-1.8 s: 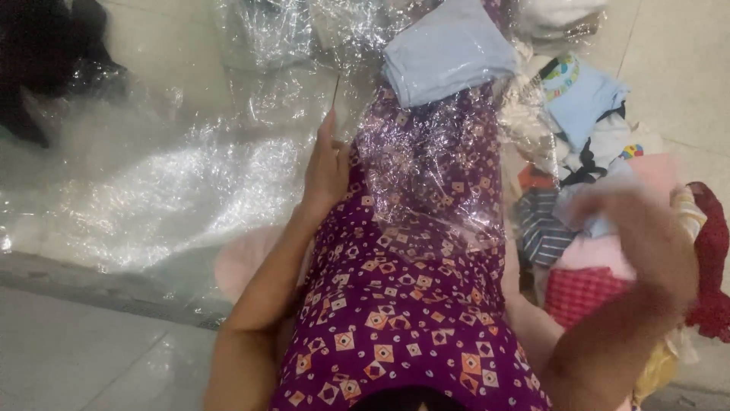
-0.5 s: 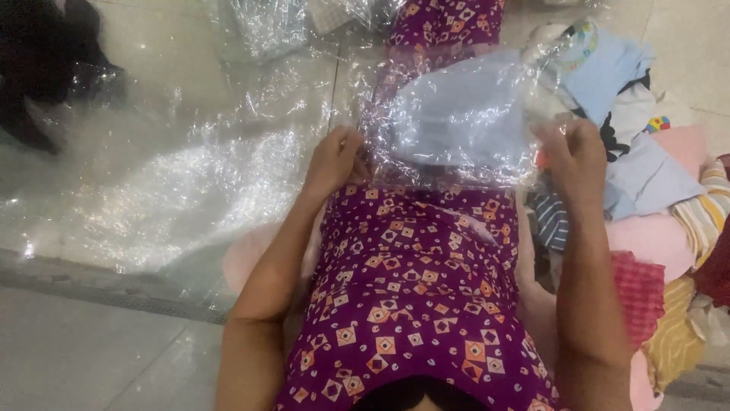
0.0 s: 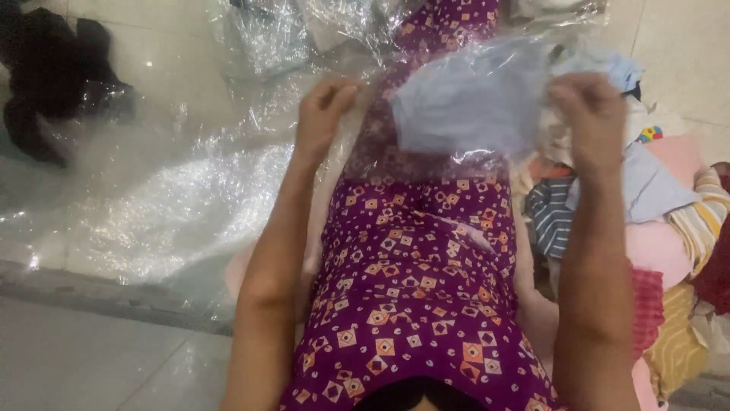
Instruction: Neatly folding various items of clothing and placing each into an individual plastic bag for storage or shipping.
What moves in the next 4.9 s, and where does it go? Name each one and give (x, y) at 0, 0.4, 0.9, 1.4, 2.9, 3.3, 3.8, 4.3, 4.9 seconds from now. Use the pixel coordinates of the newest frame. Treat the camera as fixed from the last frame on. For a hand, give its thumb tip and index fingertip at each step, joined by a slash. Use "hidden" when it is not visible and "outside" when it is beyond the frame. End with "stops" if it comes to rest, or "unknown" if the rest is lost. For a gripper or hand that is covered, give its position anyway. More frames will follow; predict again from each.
plain light blue garment in a clear plastic bag: (468, 100) (449, 131) (451, 141) (454, 137) hidden hidden (621, 20) hidden hidden
light blue baby shirt with yellow bear print: (605, 64) (605, 64) (605, 64) (605, 64) (615, 85) (614, 63) (529, 166) (441, 124) (466, 113)
left hand: (349, 95)/(355, 92) (334, 162)/(354, 158) (351, 78)/(360, 99) (354, 94)/(359, 106) (516, 162)/(524, 159) (507, 154)/(517, 132) (487, 247)/(509, 135) (326, 79)/(373, 97) (370, 94)/(362, 81)
right hand: (557, 96)/(559, 88) (534, 166)/(522, 165) (556, 80)/(543, 99) (547, 100)/(536, 110) (552, 100)/(597, 78) (631, 90)/(629, 84) (579, 109)/(566, 91) (548, 94)/(549, 81) (575, 67)/(573, 76)

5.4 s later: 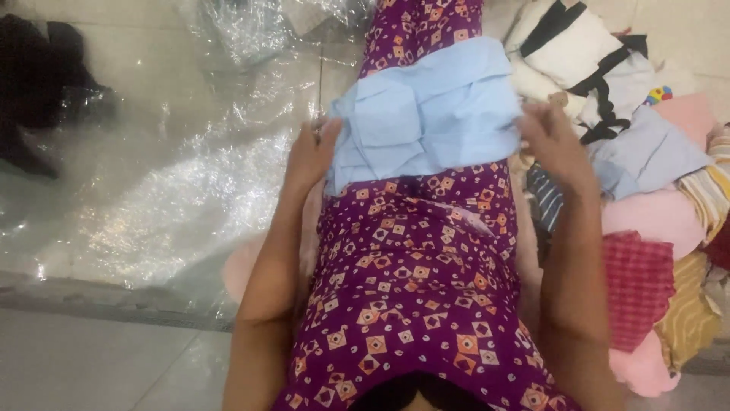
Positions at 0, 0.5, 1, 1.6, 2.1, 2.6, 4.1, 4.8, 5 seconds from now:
light blue baby shirt with yellow bear print: (424, 116) (427, 116) (422, 123) (474, 115) (500, 121) (446, 137) (422, 150) (467, 137) (467, 137)
clear plastic bag: hidden hidden hidden hidden hidden hidden (200, 167) (427, 97) (457, 100)
left hand: (338, 124)/(323, 127) (343, 122)/(333, 121) (353, 122)/(339, 125) (453, 91)/(444, 47) (446, 146)/(429, 130) (385, 161)/(389, 140) (265, 142)/(263, 148) (305, 100)/(282, 76) (353, 93)/(329, 57)
right hand: (522, 116)/(532, 114) (522, 141)/(541, 129) (489, 94)/(503, 88) (559, 101)/(515, 104) (544, 87)/(552, 57) (438, 150)/(432, 113) (362, 170)/(365, 127) (516, 58)/(496, 56) (534, 26)/(507, 27)

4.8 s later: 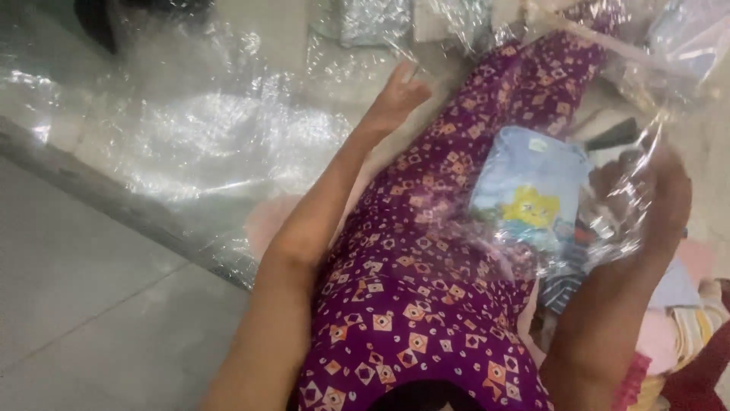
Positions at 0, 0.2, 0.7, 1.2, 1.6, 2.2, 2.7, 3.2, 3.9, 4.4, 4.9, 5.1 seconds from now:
light blue baby shirt with yellow bear print: (529, 188) (529, 188) (529, 188) (529, 188) (529, 188) (529, 188) (542, 184) (632, 238) (562, 185) (519, 110) (532, 108) (532, 108)
clear plastic bag: (547, 143) (575, 158) (560, 118) (460, 99) (498, 142) (492, 144) (504, 157) (507, 168) (485, 140) (497, 126) (514, 146) (507, 155)
left hand: (432, 93)/(405, 59) (477, 107)/(454, 62) (453, 96)/(460, 79) (387, 125)/(383, 124) (508, 173)/(497, 108) (475, 120)/(479, 114) (479, 115)/(506, 92) (513, 133)/(526, 115) (576, 164)/(595, 143) (582, 268)/(604, 240) (437, 204)/(480, 182) (460, 212)/(494, 199)
right hand: (652, 146)/(629, 136) (692, 128)/(668, 118) outside/(681, 89) (531, 105)/(523, 93) (509, 132)/(507, 132) (548, 138)/(499, 136) (557, 186)/(632, 149) (648, 252)/(650, 225) (576, 183)/(579, 159) (552, 190)/(539, 193) (707, 217)/(712, 208) (614, 174)/(648, 147)

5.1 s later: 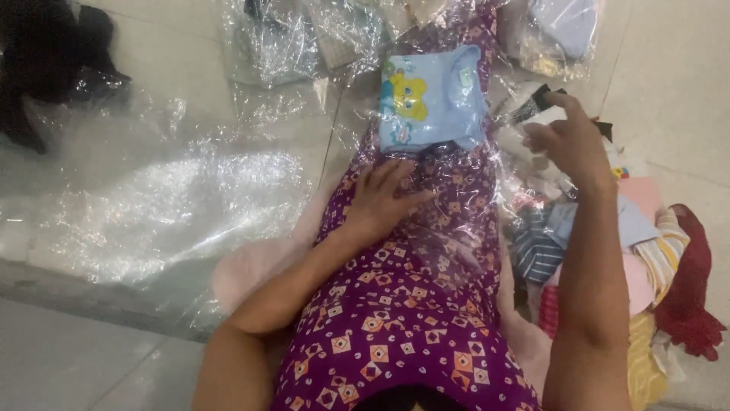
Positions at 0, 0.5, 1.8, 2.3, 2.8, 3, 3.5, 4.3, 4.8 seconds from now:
light blue baby shirt with yellow bear print: (431, 100) (452, 107) (475, 106) (438, 142) (446, 163) (443, 165) (539, 74) (546, 62) (546, 62)
clear plastic bag: (433, 143) (435, 170) (470, 113) (446, 148) (452, 174) (447, 172) (545, 80) (555, 67) (555, 67)
white top with black trim and gold buttons: (541, 114) (541, 114) (541, 114) (541, 114) (541, 114) (541, 114) (541, 114) (541, 114) (640, 140)
left hand: (409, 207)/(434, 186) (370, 194)/(382, 171) (365, 109)/(369, 107) (340, 149)/(354, 143) (382, 100)/(381, 108) (383, 130)/(376, 138) (453, 61)/(446, 57) (479, 183)/(488, 183) (472, 174)/(481, 170)
right hand: (531, 132)/(554, 99) (525, 176)/(520, 157) (565, 137)/(566, 135) (534, 165)/(525, 153) (539, 131)/(528, 135) (532, 160)/(526, 157) (621, 112)/(625, 102) (523, 143)/(563, 119) (576, 158)/(581, 157)

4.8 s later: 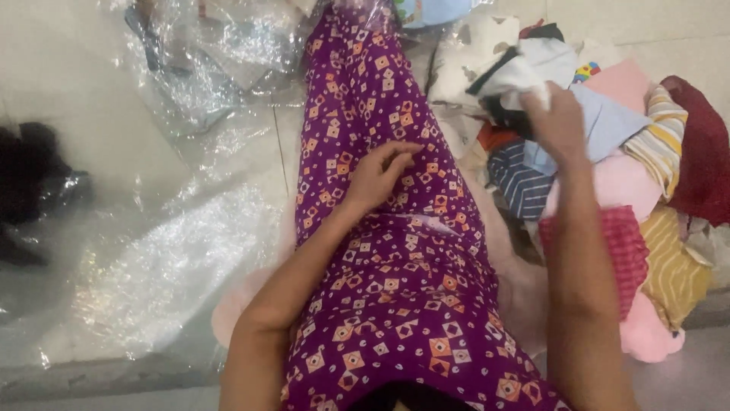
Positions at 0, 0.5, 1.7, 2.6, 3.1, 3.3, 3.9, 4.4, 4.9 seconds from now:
white top with black trim and gold buttons: (513, 87) (401, 138) (362, 132) (366, 121) (407, 111) (404, 116) (390, 105) (355, 128) (365, 125)
left hand: (407, 157)/(417, 149) (345, 112)/(394, 106) (269, 113)/(294, 117) (285, 99)/(288, 100) (393, 85)/(392, 59) (388, 96)/(385, 60) (299, 105)/(305, 87) (266, 158)/(271, 149) (289, 122)/(282, 121)
right hand: (522, 95)/(530, 91) (450, 116)/(455, 90) (496, 86)/(456, 98) (463, 87)/(458, 72) (439, 112)/(433, 95) (432, 111)/(431, 85) (499, 69)/(486, 48) (481, 114)/(475, 99) (453, 95)/(449, 88)

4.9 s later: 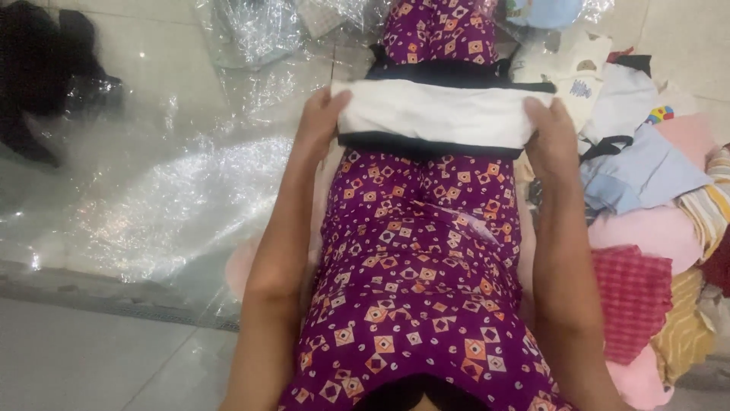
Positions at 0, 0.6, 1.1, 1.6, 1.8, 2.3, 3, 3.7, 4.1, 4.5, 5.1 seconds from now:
white top with black trim and gold buttons: (436, 112) (483, 105) (519, 142) (469, 108) (486, 109) (508, 95) (498, 87) (482, 138) stops
clear plastic bag: hidden hidden hidden hidden hidden (221, 179) (205, 180) (348, 63) (461, 105) (452, 125) (449, 160)
left hand: (353, 89)/(339, 87) (459, 74)/(468, 48) (488, 134)/(489, 87) (456, 144)/(443, 92) (371, 121)/(350, 88) (259, 187)/(238, 184) (227, 202)/(225, 202) (338, 175)/(342, 170) (394, 217)/(402, 205) (399, 213)/(390, 210) (458, 169)/(445, 154)
right hand: (532, 103)/(526, 95) (518, 109)/(519, 86) (541, 108)/(524, 96) (440, 116)/(443, 80) (440, 124)/(432, 90) (427, 146)/(416, 130) (391, 164)/(386, 151) (373, 166)/(404, 76) (562, 89)/(592, 59) (541, 111)/(539, 104) (488, 170)/(464, 174)

